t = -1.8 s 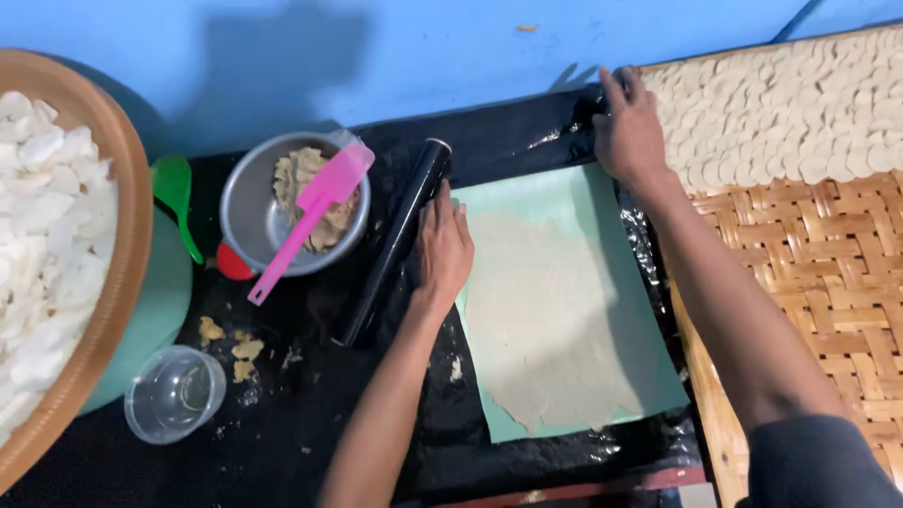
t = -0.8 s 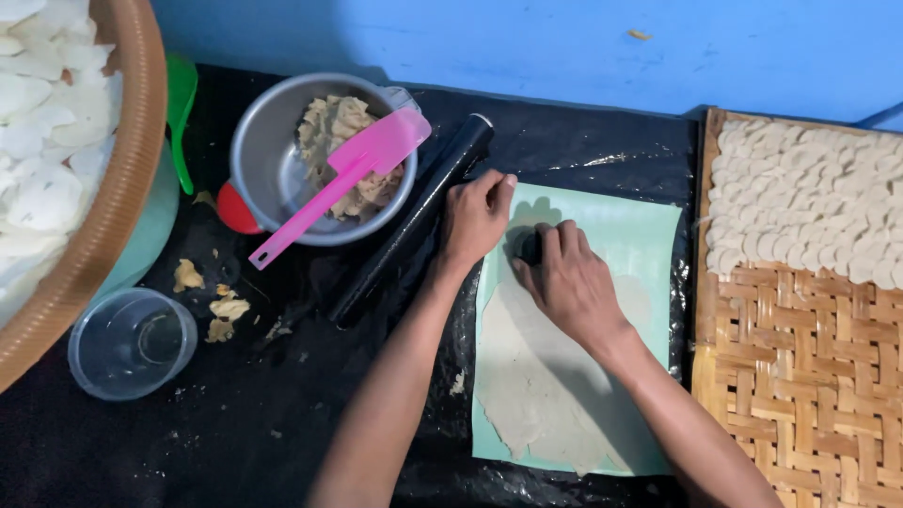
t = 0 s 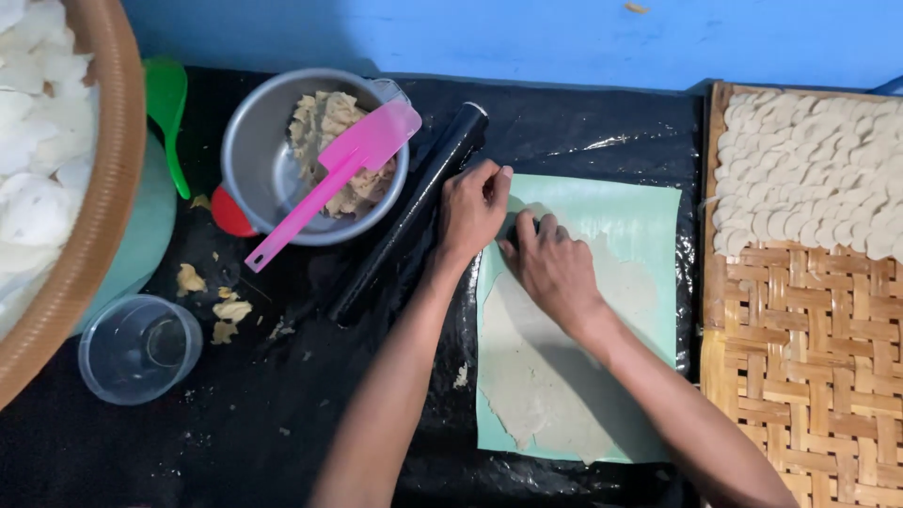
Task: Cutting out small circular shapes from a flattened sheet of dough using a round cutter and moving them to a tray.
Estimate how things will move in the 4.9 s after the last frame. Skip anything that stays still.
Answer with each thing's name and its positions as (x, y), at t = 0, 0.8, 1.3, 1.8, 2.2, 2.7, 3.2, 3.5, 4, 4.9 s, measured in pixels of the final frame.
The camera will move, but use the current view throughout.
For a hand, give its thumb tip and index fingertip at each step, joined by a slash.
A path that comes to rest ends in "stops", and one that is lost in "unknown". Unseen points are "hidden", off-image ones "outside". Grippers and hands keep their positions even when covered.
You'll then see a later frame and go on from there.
small black round cutter: (519, 236) (560, 239) (556, 236) (530, 276) (516, 275) (569, 276) (550, 273) (552, 275) (593, 264) (614, 292)
right hand: (503, 244)/(528, 228) (545, 251)/(579, 235) (539, 243)/(576, 220) (513, 288)/(541, 261) (497, 284)/(527, 269) (549, 284)/(583, 259) (534, 279)/(566, 259) (536, 283)/(568, 263) (576, 277)/(607, 249) (597, 300)/(632, 278)

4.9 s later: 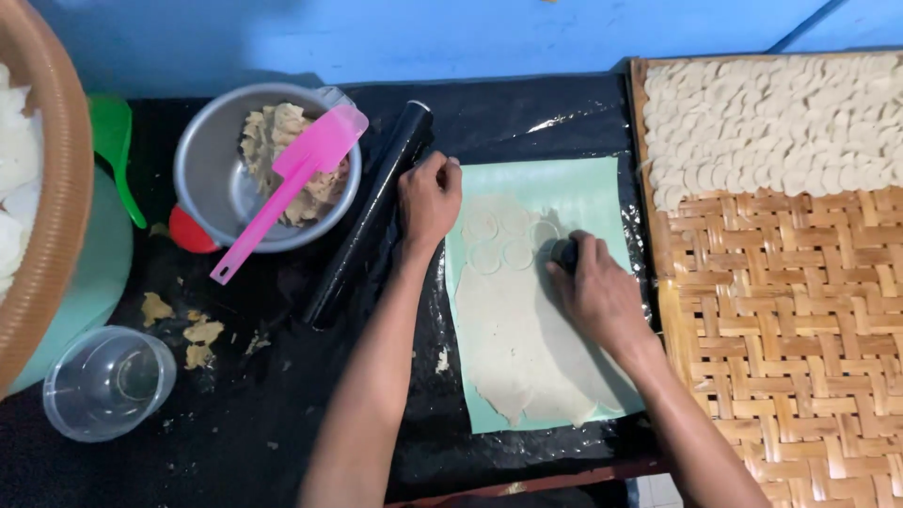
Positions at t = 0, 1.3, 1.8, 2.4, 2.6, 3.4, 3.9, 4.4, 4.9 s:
small black round cutter: (566, 254) (578, 249) (590, 240) (649, 164) (637, 180) (475, 265) (525, 251) (508, 258) (594, 256)
light green mat with flattened dough: (543, 291) (548, 294) (549, 292) (551, 280) (554, 270) stops
left hand: (453, 157)/(448, 175) (450, 161)/(444, 180) (452, 161)/(445, 181) (464, 170)/(459, 162) stops
right hand: (551, 264)/(580, 239) (562, 259)/(591, 239) (579, 242)/(603, 239) (633, 155)/(646, 163) (613, 181)/(638, 171) (461, 272)/(487, 259) (504, 263)/(536, 239) (494, 264)/(526, 253) (574, 259)/(603, 243)

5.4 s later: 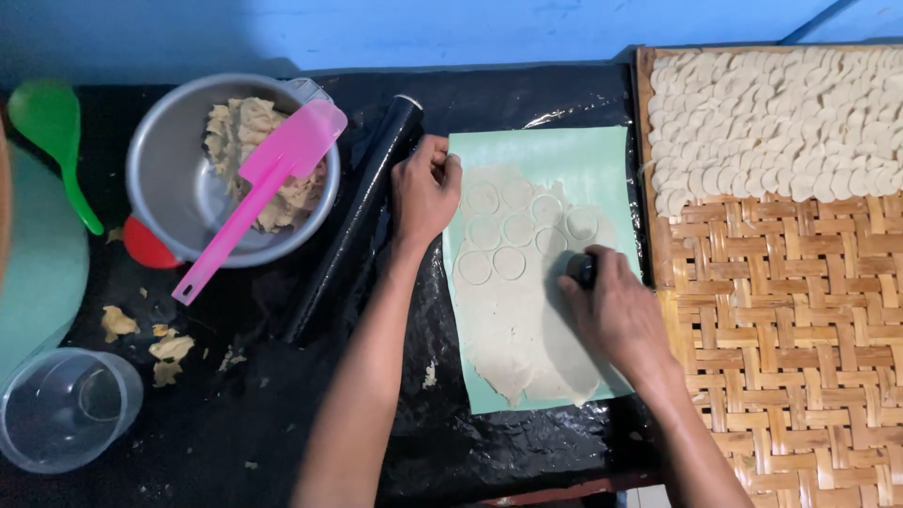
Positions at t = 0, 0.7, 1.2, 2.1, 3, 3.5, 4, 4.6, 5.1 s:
small black round cutter: (581, 268) (536, 270) (591, 258) (589, 247) (569, 279) (619, 286) (610, 282) (465, 305) (462, 299)
right hand: (564, 279)/(596, 250) (516, 282)/(549, 265) (576, 267)/(610, 248) (582, 252)/(609, 240) (554, 287)/(587, 274) (600, 294)/(635, 274) (591, 288)/(625, 280) (448, 320)/(474, 286) (448, 306)/(476, 284)

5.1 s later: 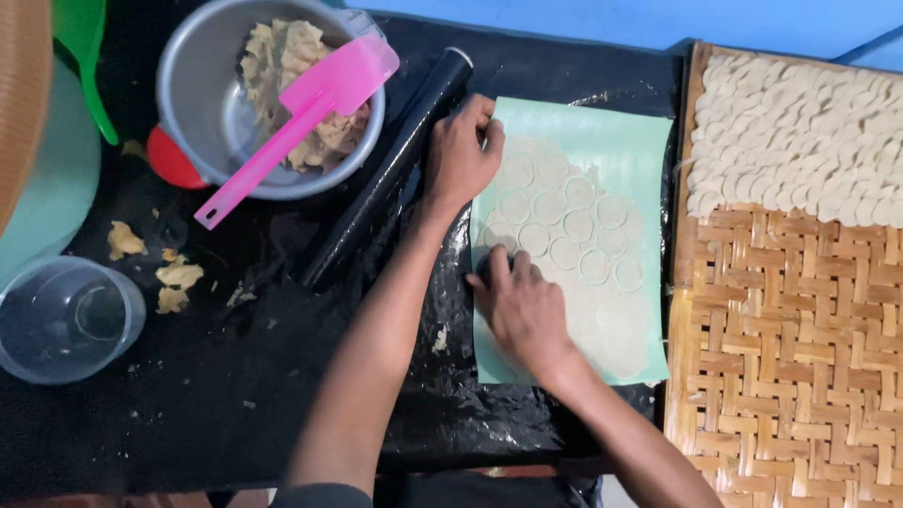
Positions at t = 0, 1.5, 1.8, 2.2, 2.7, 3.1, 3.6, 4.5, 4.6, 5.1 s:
small black round cutter: (488, 268) (583, 301) (567, 285) (559, 283) (537, 340) (518, 386) (500, 296) (519, 328) (504, 327) (500, 319)
light green mat with flattened dough: (571, 241) (576, 253) (578, 253) (576, 260) (592, 266) (593, 246) (578, 237) (568, 229) stops
left hand: (497, 120)/(492, 115) (506, 123)/(501, 120) (504, 122)/(500, 119) (504, 125)/(502, 121) (516, 119)/(513, 108) (517, 124)/(509, 119) (506, 123)/(499, 118) (495, 124)/(489, 123) stops
right hand: (473, 273)/(504, 256) (563, 307)/(604, 284) (544, 294)/(584, 282) (541, 285)/(577, 287) (491, 422)/(535, 372) (500, 399)/(540, 377) (483, 308)/(517, 282) (502, 340)/(531, 314) (489, 342)/(517, 310) (482, 327)/(509, 306)

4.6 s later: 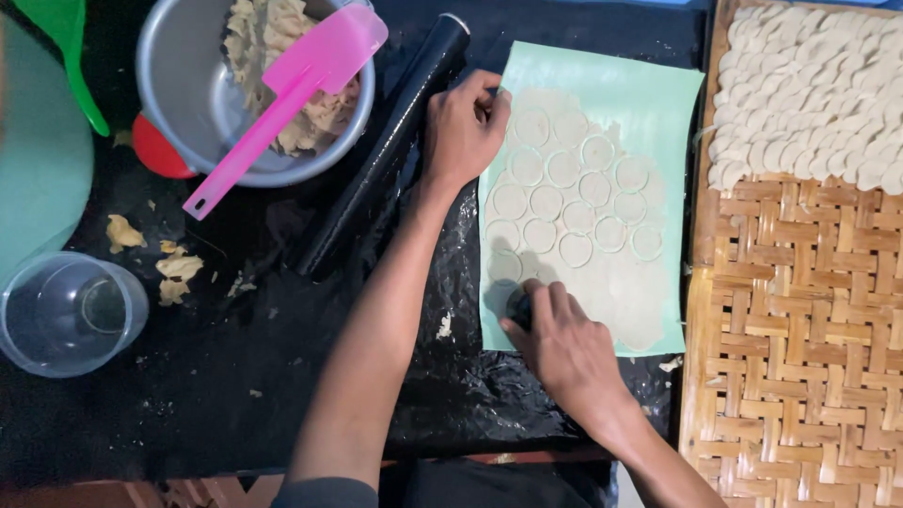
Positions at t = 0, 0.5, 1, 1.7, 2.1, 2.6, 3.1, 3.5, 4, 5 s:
small black round cutter: (521, 306) (517, 298) (541, 264) (581, 315) (568, 354) (551, 281) (543, 277) (581, 256) (576, 248) (594, 225)
light green mat with flattened dough: (587, 202) (588, 203) (594, 209) (595, 212) (601, 188) (594, 179) (593, 181) (597, 182) (597, 183) (586, 164)
left hand: (508, 94)/(501, 90) (510, 92)/(504, 89) (513, 91)/(505, 87) (501, 99)/(503, 85) (518, 92)/(501, 99) (511, 97)/(503, 84) (510, 99)/(505, 86) (512, 101)/(507, 86) (504, 102)/(509, 83) (498, 91)/(494, 65)
right hand: (505, 322)/(534, 289) (498, 307)/(525, 285) (522, 275)/(553, 246) (566, 324)/(590, 310) (558, 371)/(578, 336) (531, 294)/(566, 268) (528, 277)/(569, 261) (563, 265)/(596, 242) (560, 251)/(596, 250) (581, 228)/(620, 228)

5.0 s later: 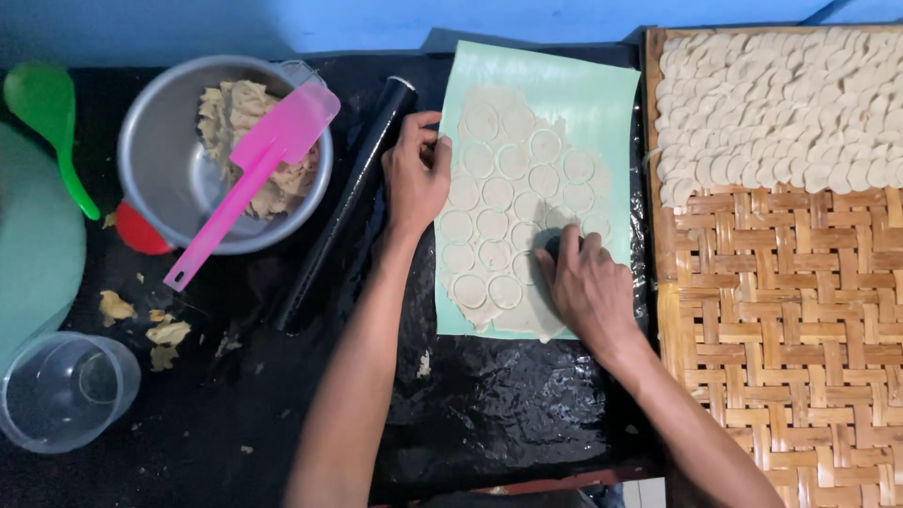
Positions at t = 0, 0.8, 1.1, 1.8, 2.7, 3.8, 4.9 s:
small black round cutter: (555, 247) (529, 307) (528, 309) (557, 287) (608, 319) (596, 276) (600, 103)
light green mat with flattened dough: (536, 193) (532, 191) (536, 192) (536, 199) (545, 199) (545, 206) (531, 287)
left hand: (446, 140)/(438, 119) (447, 144)/(438, 122) (449, 145)/(440, 122) (448, 145)/(441, 124) (454, 145)/(446, 125) (454, 146)/(445, 123) (457, 311)/(429, 270)
right hand: (543, 252)/(580, 247) (510, 321)/(540, 294) (514, 325)/(535, 295) (536, 294)/(566, 273) (595, 325)/(627, 301) (579, 282)/(611, 269) (596, 117)/(625, 65)

